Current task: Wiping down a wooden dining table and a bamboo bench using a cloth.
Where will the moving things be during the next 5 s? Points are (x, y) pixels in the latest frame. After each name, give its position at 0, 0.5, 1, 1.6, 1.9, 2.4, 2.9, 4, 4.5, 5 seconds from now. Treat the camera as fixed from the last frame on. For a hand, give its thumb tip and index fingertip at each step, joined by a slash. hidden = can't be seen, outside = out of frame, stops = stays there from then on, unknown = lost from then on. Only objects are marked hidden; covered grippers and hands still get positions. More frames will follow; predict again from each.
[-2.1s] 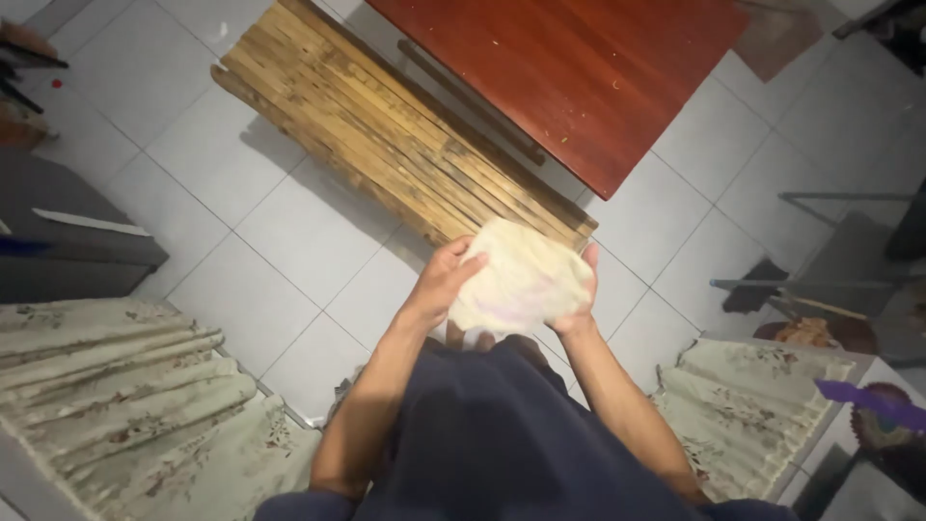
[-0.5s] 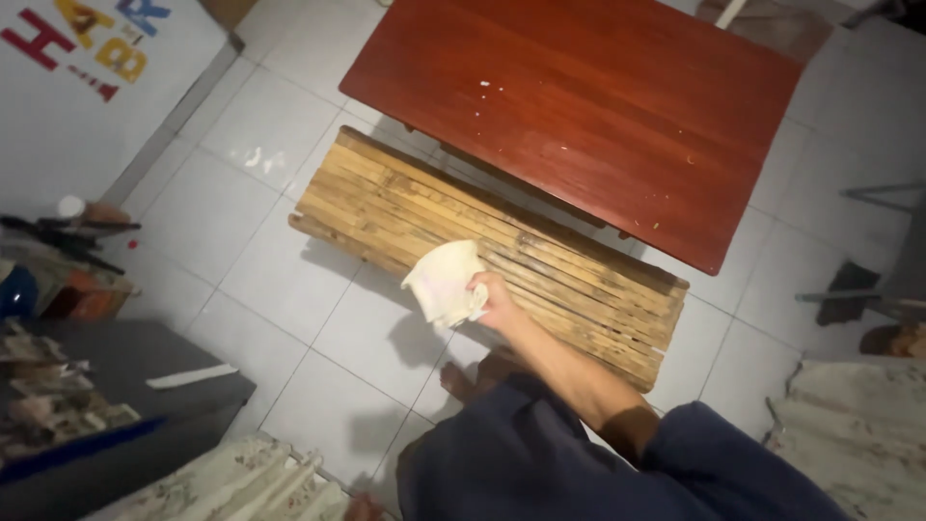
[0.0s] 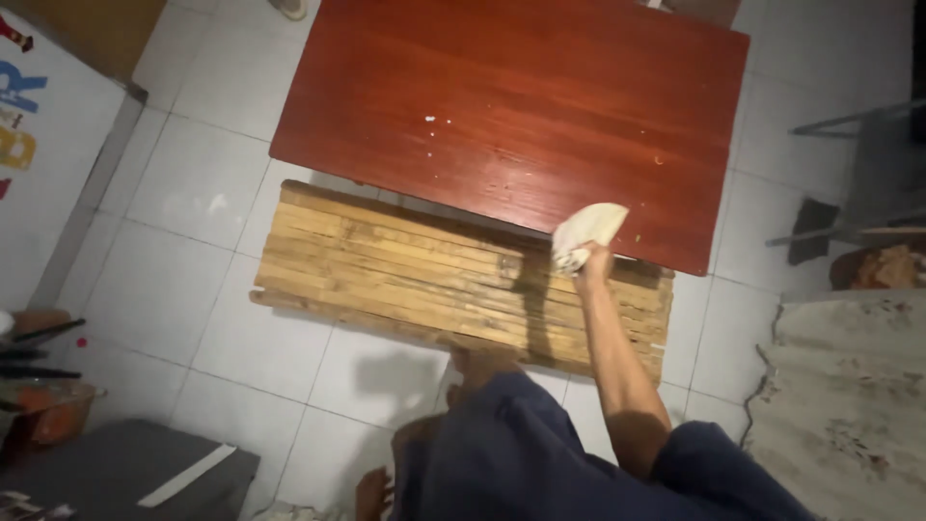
pale yellow cloth: (586, 234) (612, 207) (579, 182) (523, 75) (492, 86) (494, 159) (534, 120) (678, 295) stops
left hand: (374, 446)/(376, 445) (356, 369)/(360, 374) (301, 318)/(306, 324) (261, 346)/(268, 356) (271, 321)/(275, 327) (298, 331)/(302, 338) (307, 341)/(312, 347) (469, 127)/(469, 129) (471, 138)/(472, 142) (452, 156)/(464, 159)
right hand: (586, 241)/(585, 239) (609, 207)/(631, 193) (574, 181)/(607, 167) (508, 76)/(511, 63) (474, 107)/(470, 93) (504, 153)/(494, 149) (562, 97)/(548, 90) (739, 309)/(719, 291) stops

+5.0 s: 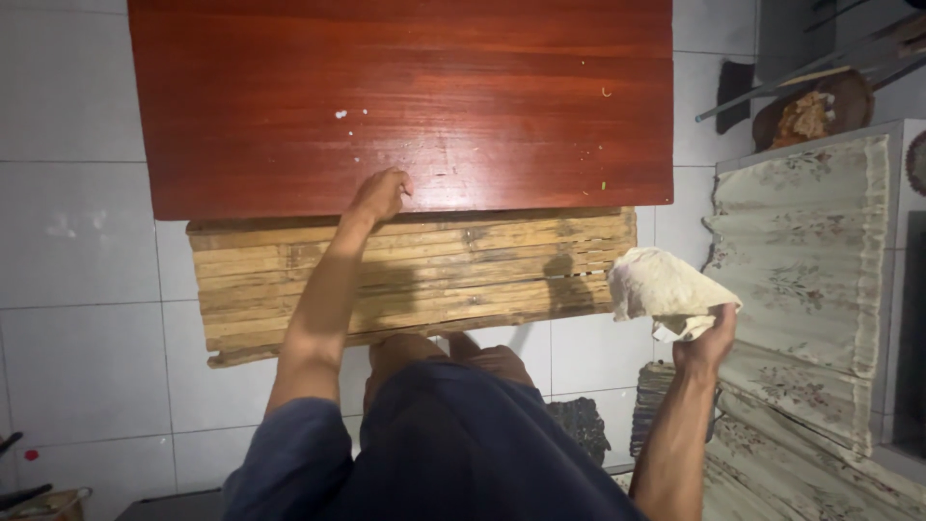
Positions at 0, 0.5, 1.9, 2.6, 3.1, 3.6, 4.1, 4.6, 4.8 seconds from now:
pale yellow cloth: (667, 289) (659, 293) (684, 349) (681, 358) (681, 358) (679, 355) (687, 355) (592, 438) (547, 499)
small green food scrap: (603, 185) (603, 185) (603, 185) hidden hidden (610, 166) (634, 173) (616, 283) (638, 367)
left hand: (395, 191)/(409, 189) (407, 196)/(408, 197) (577, 191)/(579, 191) (612, 179)/(607, 176) (605, 185)/(599, 177) (609, 167)/(605, 174) (626, 174)/(630, 178) (604, 283)/(613, 288) (629, 364)/(634, 372)
right hand: (732, 299)/(705, 276) (721, 300)/(694, 277) (739, 366)/(718, 343) (734, 378)/(713, 356) (734, 379)/(712, 357) (732, 375)/(710, 353) (739, 377)/(718, 350) (640, 480)/(627, 446) outside/(578, 507)

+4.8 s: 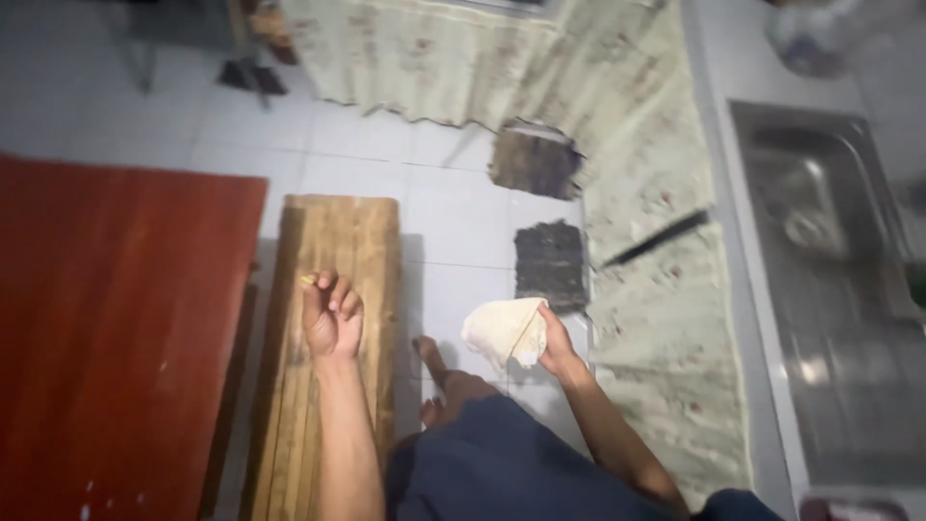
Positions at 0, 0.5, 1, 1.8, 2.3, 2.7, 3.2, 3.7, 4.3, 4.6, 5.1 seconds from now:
pale yellow cloth: (505, 330) (631, 377) (714, 368) (781, 302) (791, 239) (802, 234) (805, 228) (806, 226) (797, 230) (851, 235) (716, 296)
small green food scrap: (308, 279) (593, 211) (821, 223) (869, 110) outside hidden hidden hidden hidden hidden hidden
left hand: (300, 289)/(310, 284) (584, 210)/(592, 215) (812, 222)/(815, 230) (866, 106)/(870, 115) outside (817, 25)/(812, 26) (829, 22)/(824, 23) (859, 65)/(856, 70) (839, 141)/(807, 144) (861, 217)/(858, 206) (718, 271)/(695, 270)
right hand: (542, 302)/(517, 302) (683, 381)/(655, 363) (757, 380)/(730, 362) (833, 310)/(802, 295) (848, 257)/(824, 244) (856, 252)/(833, 245) (856, 247)/(836, 239) (856, 248)/(837, 236) (847, 234)/(814, 243) (850, 227)/(833, 229) (713, 258)/(705, 264)

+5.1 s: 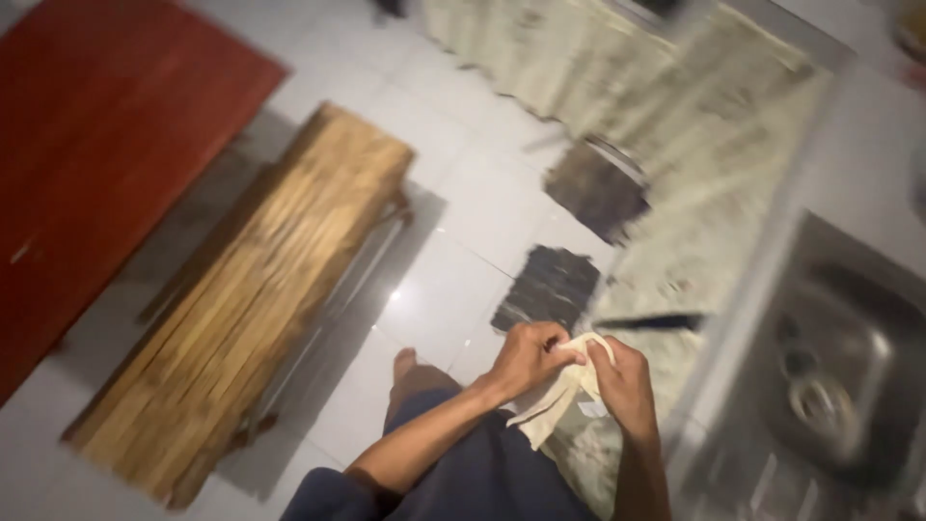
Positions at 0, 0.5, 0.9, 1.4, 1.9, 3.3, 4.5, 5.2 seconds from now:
pale yellow cloth: (567, 384) (374, 349) (262, 364) (191, 323) (195, 156) (277, 83) (350, 79) (351, 73)
left hand: (581, 358)/(564, 343) (313, 342)/(313, 329) (231, 371)/(218, 350) (175, 338)/(171, 325) (210, 152)/(169, 138) (175, 86)/(192, 92) (163, 48)/(166, 51) (174, 69)/(179, 71)
right hand: (591, 343)/(585, 346) (362, 321)/(385, 319) (245, 340)/(266, 340) (212, 290)/(207, 307) (259, 120)/(224, 165) (299, 45)/(264, 59) (375, 38)/(337, 57) (378, 38)/(338, 51)

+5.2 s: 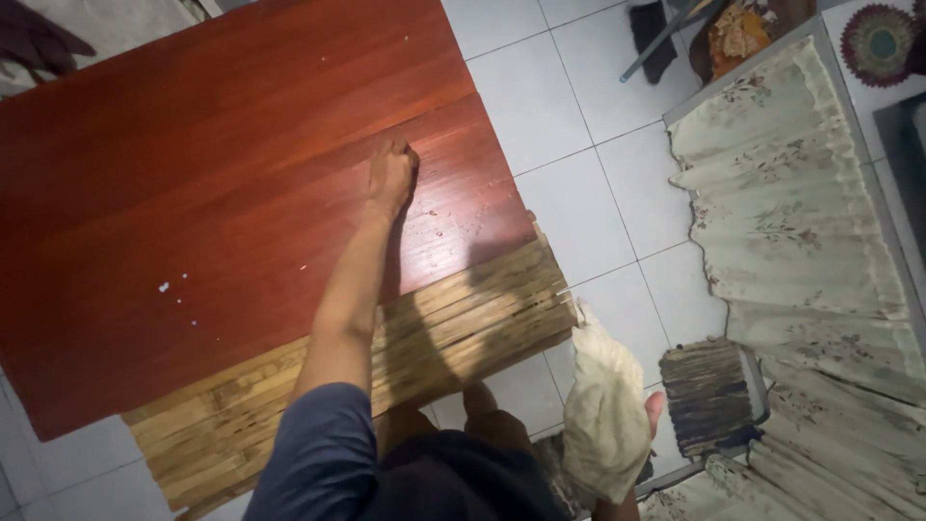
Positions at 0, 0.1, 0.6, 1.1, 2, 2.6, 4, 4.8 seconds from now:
pale yellow cloth: (605, 410) (606, 411) (615, 404) (611, 437) outside outside outside outside
curled orange food scrap: hidden hidden (426, 157) (399, 253) outside outside hidden hidden
left hand: (407, 165)/(410, 167) (406, 166)/(411, 166) (417, 161)/(427, 162) (386, 265)/(396, 253) outside outside outside outside
right hand: (664, 398)/(607, 368) (665, 397)/(609, 366) (675, 392)/(617, 358) (682, 432)/(629, 382) outside outside outside outside

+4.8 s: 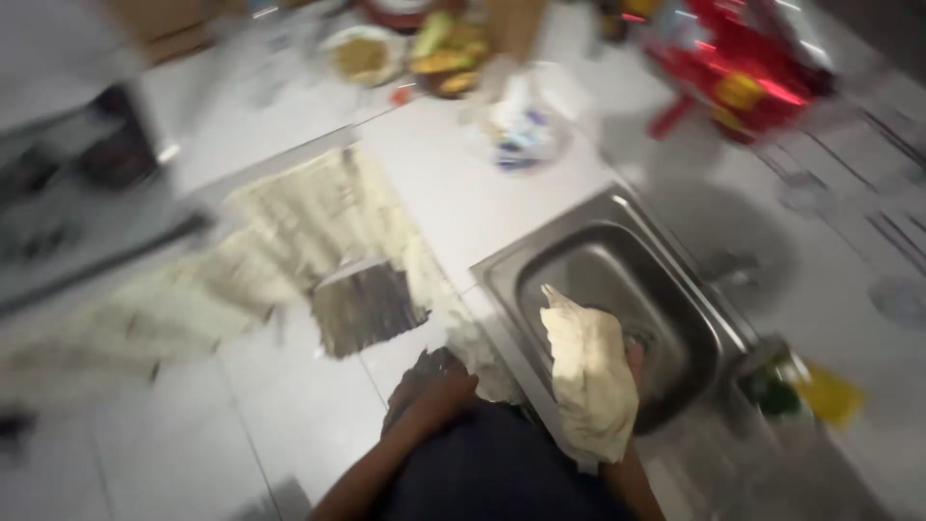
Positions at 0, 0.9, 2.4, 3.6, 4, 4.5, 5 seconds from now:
pale yellow cloth: (590, 379) outside outside outside outside hidden hidden
left hand: (481, 379)/(484, 374) outside outside outside outside outside outside
right hand: (616, 334)/(576, 301) outside outside outside unknown

